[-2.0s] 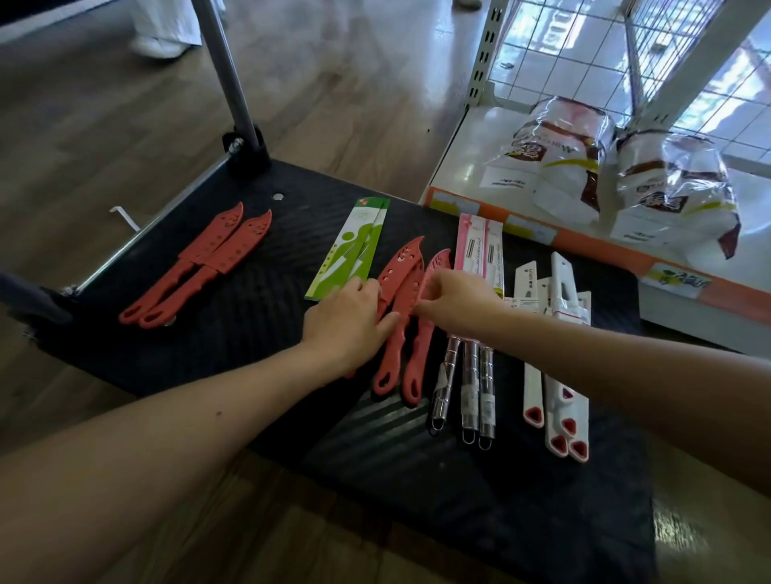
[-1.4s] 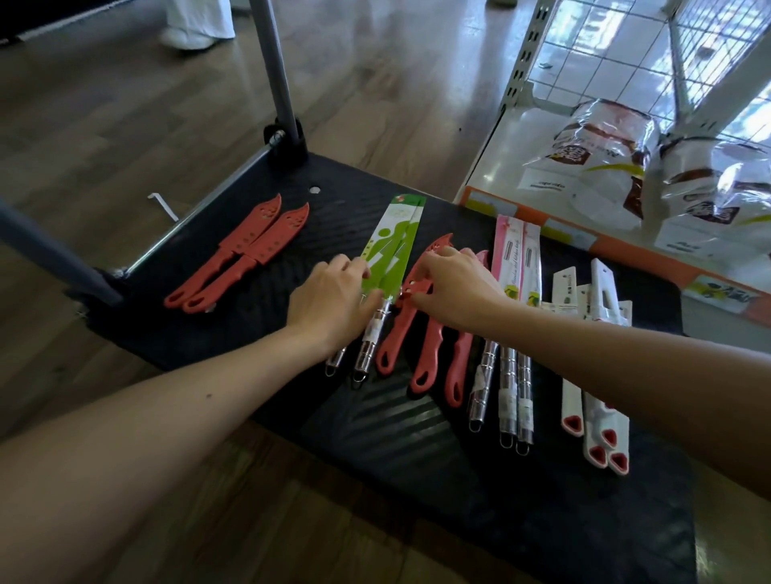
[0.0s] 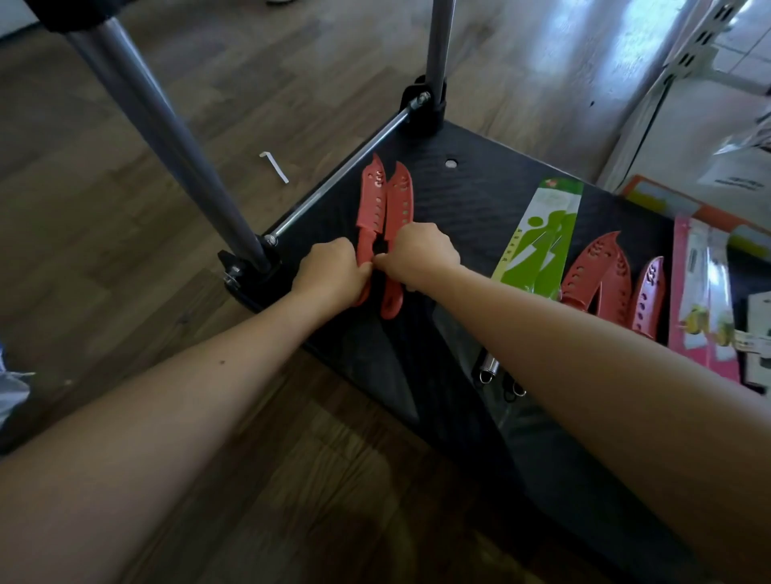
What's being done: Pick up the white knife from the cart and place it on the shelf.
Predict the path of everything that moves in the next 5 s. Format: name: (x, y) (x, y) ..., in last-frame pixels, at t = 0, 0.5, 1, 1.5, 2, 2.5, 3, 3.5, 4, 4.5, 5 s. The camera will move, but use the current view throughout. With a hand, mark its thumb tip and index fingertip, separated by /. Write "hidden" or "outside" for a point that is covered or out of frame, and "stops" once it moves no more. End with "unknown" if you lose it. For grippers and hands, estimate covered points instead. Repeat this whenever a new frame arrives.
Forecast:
red sheathed knife: (369, 226) (439, 228) (591, 275) (584, 293) (559, 287) stops
red sheathed knife: (395, 237) (484, 237) (604, 313) (613, 317) (587, 316) stops
left hand: (372, 259)/(350, 267) (449, 260)/(444, 277) (611, 309)/(577, 314) (604, 329)/(581, 303) (724, 327)/(691, 294) outside outside outside outside outside outside
right hand: (376, 254)/(398, 260) (473, 251)/(496, 281) (606, 302)/(629, 336) (630, 317)/(647, 350) (755, 355)/(763, 394) outside outside outside outside outside outside

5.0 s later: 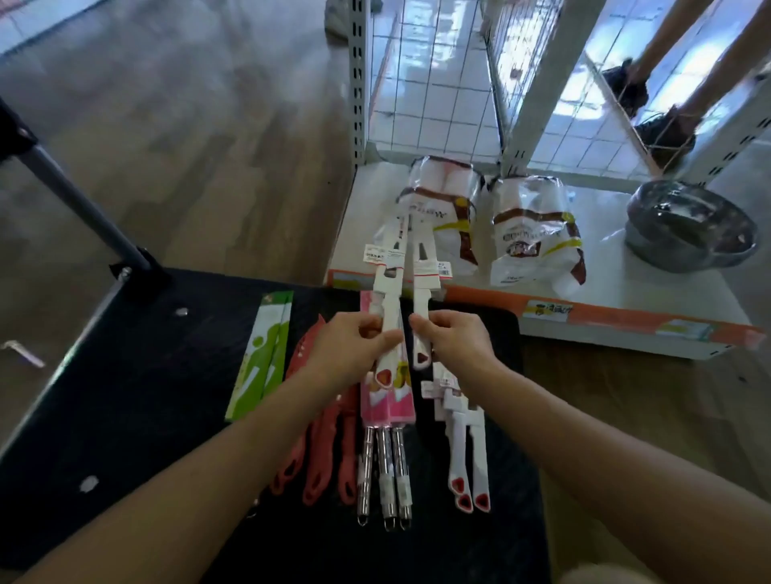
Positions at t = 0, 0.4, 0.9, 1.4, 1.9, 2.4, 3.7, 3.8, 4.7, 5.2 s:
white knife with red heart: (389, 297) outside hidden hidden hidden hidden hidden hidden hidden hidden
white knife with red heart: (423, 289) outside hidden hidden hidden hidden hidden hidden hidden hidden
left hand: (400, 330)/(398, 333) outside unknown
right hand: (410, 311)/(404, 329) outside unknown

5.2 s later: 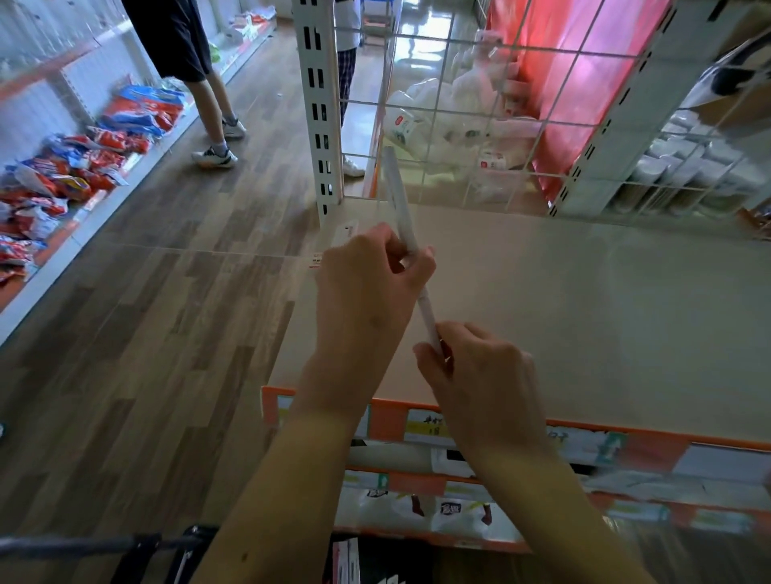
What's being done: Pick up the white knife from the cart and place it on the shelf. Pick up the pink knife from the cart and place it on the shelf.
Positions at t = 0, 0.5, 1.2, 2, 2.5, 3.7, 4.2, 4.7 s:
white knife with red heart: (347, 232) (347, 232) (347, 232) (330, 295) (330, 298) (333, 311) stops
white knife with red heart: (416, 265) (394, 284) (369, 294) (370, 299) (371, 297) (368, 315) stops
left hand: (430, 235)/(410, 249) (361, 301)/(339, 277) (346, 320)/(334, 298) (344, 324)/(332, 308) (341, 331)/(334, 321) (309, 441)/(303, 383) outside/(342, 568) outside
right hand: (410, 340)/(422, 344) (384, 311)/(378, 313) (359, 313)/(360, 320) (352, 312)/(373, 293) (353, 314)/(373, 297) (360, 426)/(391, 372) outside outside

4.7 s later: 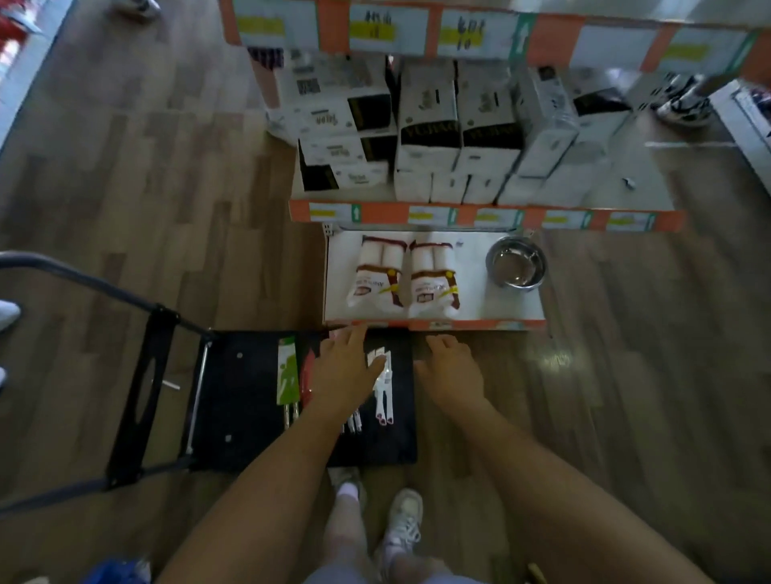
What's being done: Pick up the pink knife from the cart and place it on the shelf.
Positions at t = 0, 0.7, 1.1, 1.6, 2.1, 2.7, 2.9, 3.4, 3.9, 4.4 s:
white knife with red heart: (380, 378) (380, 378) (380, 378) (378, 380) (375, 383) (372, 374) (377, 367) (390, 291) (384, 222) (354, 91)
white knife with red heart: (390, 383) (390, 383) (390, 383) (390, 384) (393, 386) (403, 383) (413, 375) (451, 306) (449, 235) (431, 125)
left hand: (384, 354)/(366, 323) (390, 397)/(379, 377) (384, 400)/(369, 385) (379, 396)/(369, 386) (375, 398)/(370, 398) (375, 393)/(370, 397) (380, 391)/(373, 395) (405, 331)/(393, 334) (412, 260)/(396, 262) (379, 107)/(358, 128)
right hand: (417, 357)/(426, 335) (401, 402)/(408, 392) (385, 395)/(393, 395) (386, 391)/(392, 389) (387, 402)/(393, 404) (394, 402)/(400, 403) (403, 399)/(410, 397) (447, 341)/(463, 334) (455, 285)/(468, 275) (420, 147)/(443, 145)

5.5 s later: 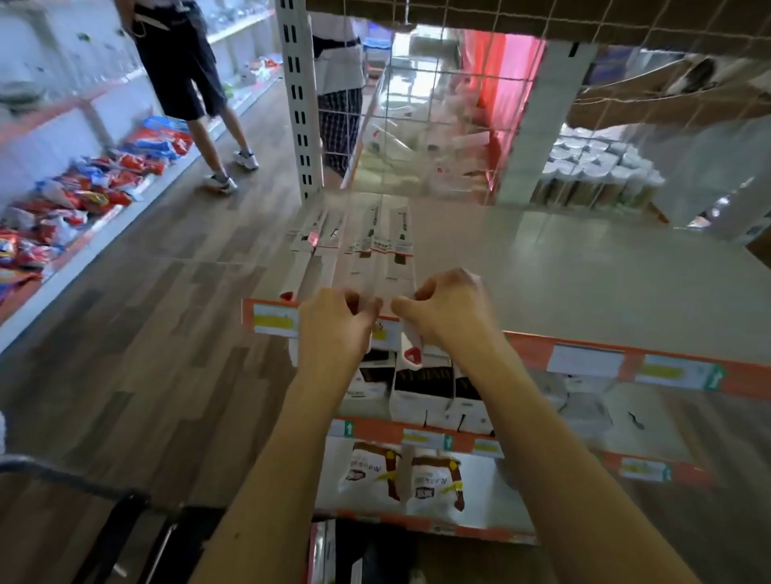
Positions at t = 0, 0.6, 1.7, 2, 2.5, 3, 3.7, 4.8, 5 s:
white knife with red heart: (365, 271) (352, 243) (353, 251) (355, 250) (356, 249) (355, 252) (335, 268) hidden hidden
white knife with red heart: (404, 283) (389, 257) (382, 258) (383, 257) (381, 254) (379, 255) (364, 271) hidden hidden
left hand: (376, 287)/(368, 318) (356, 260)/(345, 276) (367, 263)/(349, 280) (371, 264)/(349, 277) (359, 262)/(337, 251) (358, 270)/(336, 259) (325, 351)/(306, 303) outside outside
right hand: (389, 294)/(408, 310) (382, 273)/(397, 286) (373, 274)/(386, 287) (373, 271)/(389, 284) (373, 268)/(382, 280) (373, 271)/(386, 284) (343, 352)/(363, 316) outside outside

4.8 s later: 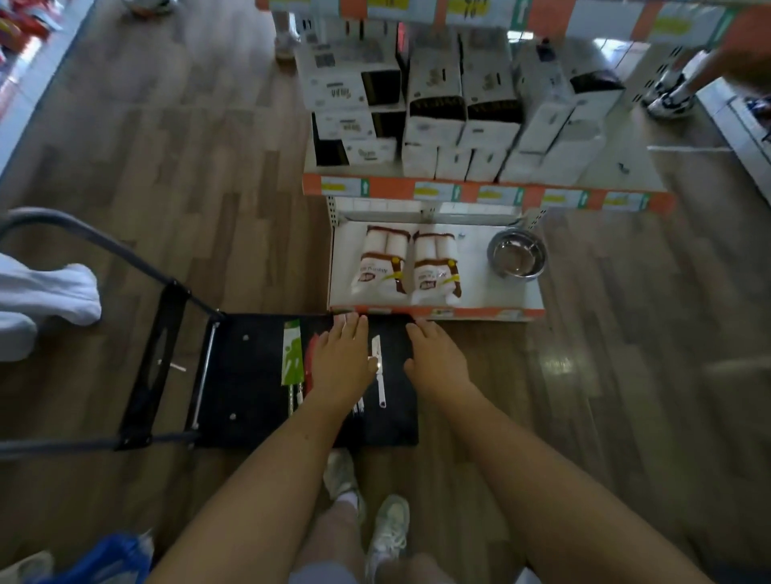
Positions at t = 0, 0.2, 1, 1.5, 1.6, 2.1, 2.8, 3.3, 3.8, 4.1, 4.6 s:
white knife with red heart: (379, 370) (379, 370) (379, 370) (379, 370) (379, 370) (384, 366) (385, 367) (385, 367) (381, 364) (383, 355) (396, 331)
steel knife in pink sleeve: (346, 348) (346, 348) (346, 348) (346, 348) (346, 348) (349, 357) (350, 357) (349, 357) (347, 348) (352, 337) (354, 306)
left hand: (377, 349)/(362, 304) (373, 361)/(358, 323) (355, 379)/(350, 354) (356, 381)/(344, 364) (355, 381)/(343, 364) (354, 382)/(337, 370) (355, 380)/(339, 369) (353, 376)/(349, 374) (352, 367)/(349, 365) (355, 360)/(352, 358) (357, 334)/(353, 331)
right hand: (408, 353)/(408, 313) (401, 369)/(403, 330) (376, 385)/(379, 371) (375, 385)/(378, 372) (376, 385)/(378, 372) (375, 386)/(382, 379) (375, 386)/(381, 379) (373, 386)/(378, 382) (371, 380)/(374, 380) (372, 372)/(376, 372) (382, 352)/(389, 350)

